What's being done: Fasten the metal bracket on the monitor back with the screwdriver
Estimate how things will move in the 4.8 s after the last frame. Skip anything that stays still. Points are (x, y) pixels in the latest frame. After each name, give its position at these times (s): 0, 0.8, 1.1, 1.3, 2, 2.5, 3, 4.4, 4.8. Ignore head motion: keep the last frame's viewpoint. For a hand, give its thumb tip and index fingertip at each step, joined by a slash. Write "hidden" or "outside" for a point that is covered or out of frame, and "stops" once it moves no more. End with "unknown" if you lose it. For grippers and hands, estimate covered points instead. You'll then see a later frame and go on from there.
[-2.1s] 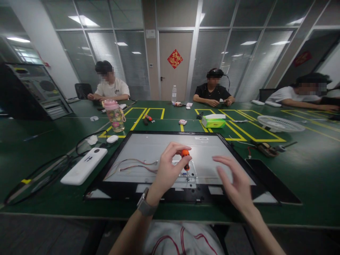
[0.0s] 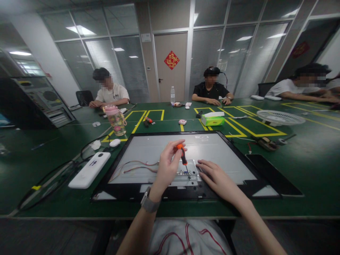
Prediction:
orange and black screwdriver: (184, 159) (182, 160) (171, 154) (161, 158) (163, 159) (164, 161) (164, 163) (163, 160) (162, 161)
left hand: (182, 150)/(186, 143) (182, 154)/(184, 145) (169, 149)/(167, 141) (161, 150)/(156, 143) (164, 153)/(159, 145) (165, 155)/(162, 146) (163, 154)/(163, 151) (159, 150)/(163, 145) (159, 151)/(163, 148)

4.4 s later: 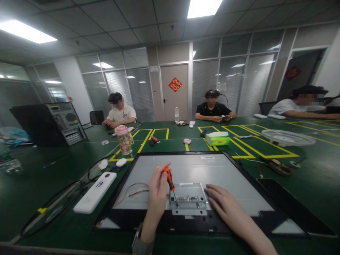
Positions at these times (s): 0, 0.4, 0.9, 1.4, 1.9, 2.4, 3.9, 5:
right hand: (209, 198)/(203, 191) (209, 198)/(203, 191) (209, 198)/(204, 191) (210, 198)/(204, 191) (210, 198)/(204, 190) (211, 209)/(200, 184) (205, 209)/(197, 186) (205, 208)/(197, 186)

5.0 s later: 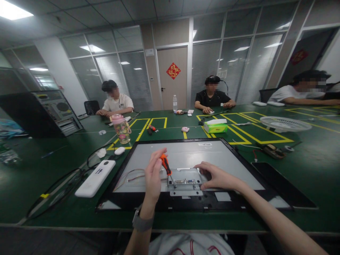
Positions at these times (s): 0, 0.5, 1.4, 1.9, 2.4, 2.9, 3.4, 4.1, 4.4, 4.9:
orange and black screwdriver: (167, 169) (168, 167) (165, 169) (167, 170) (167, 169) (169, 170) (180, 170) (185, 171) (195, 171) (185, 170)
left hand: (163, 158)/(165, 151) (163, 157)/(165, 149) (158, 156)/(163, 152) (163, 158)/(166, 155) (160, 157)/(166, 153) (165, 158)/(168, 153) (175, 162)/(175, 155) (181, 165)/(183, 159) (195, 167)/(200, 164) (183, 159)/(188, 157)

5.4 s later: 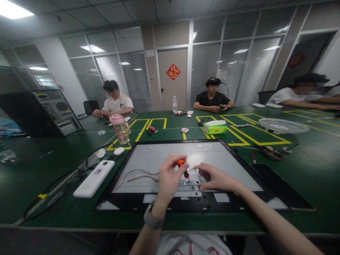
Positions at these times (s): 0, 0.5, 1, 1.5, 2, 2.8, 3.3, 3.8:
left hand: (187, 164)/(187, 157) (186, 162)/(187, 157) (183, 160)/(185, 154) (178, 158)/(183, 151) (178, 158)/(182, 149) (174, 158)/(180, 149) (181, 160)/(183, 149) (182, 160)/(181, 149)

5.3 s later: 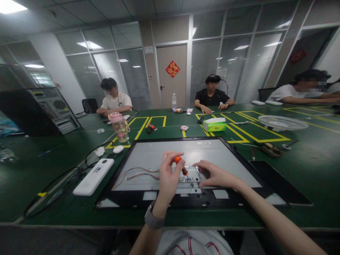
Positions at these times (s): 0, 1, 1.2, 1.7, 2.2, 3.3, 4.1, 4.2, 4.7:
left hand: (182, 159)/(184, 155) (179, 158)/(182, 150) (180, 158)/(183, 152) (175, 157)/(181, 152) (174, 156)/(180, 149) (180, 159)/(183, 153) (179, 158)/(183, 155) (182, 159)/(184, 157) (174, 157)/(179, 149)

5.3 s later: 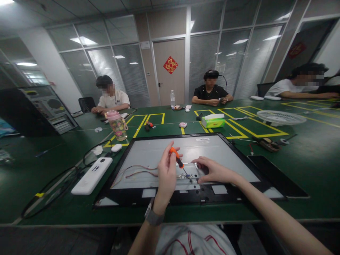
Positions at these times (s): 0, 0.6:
left hand: (174, 152)/(174, 144) (183, 158)/(182, 151)

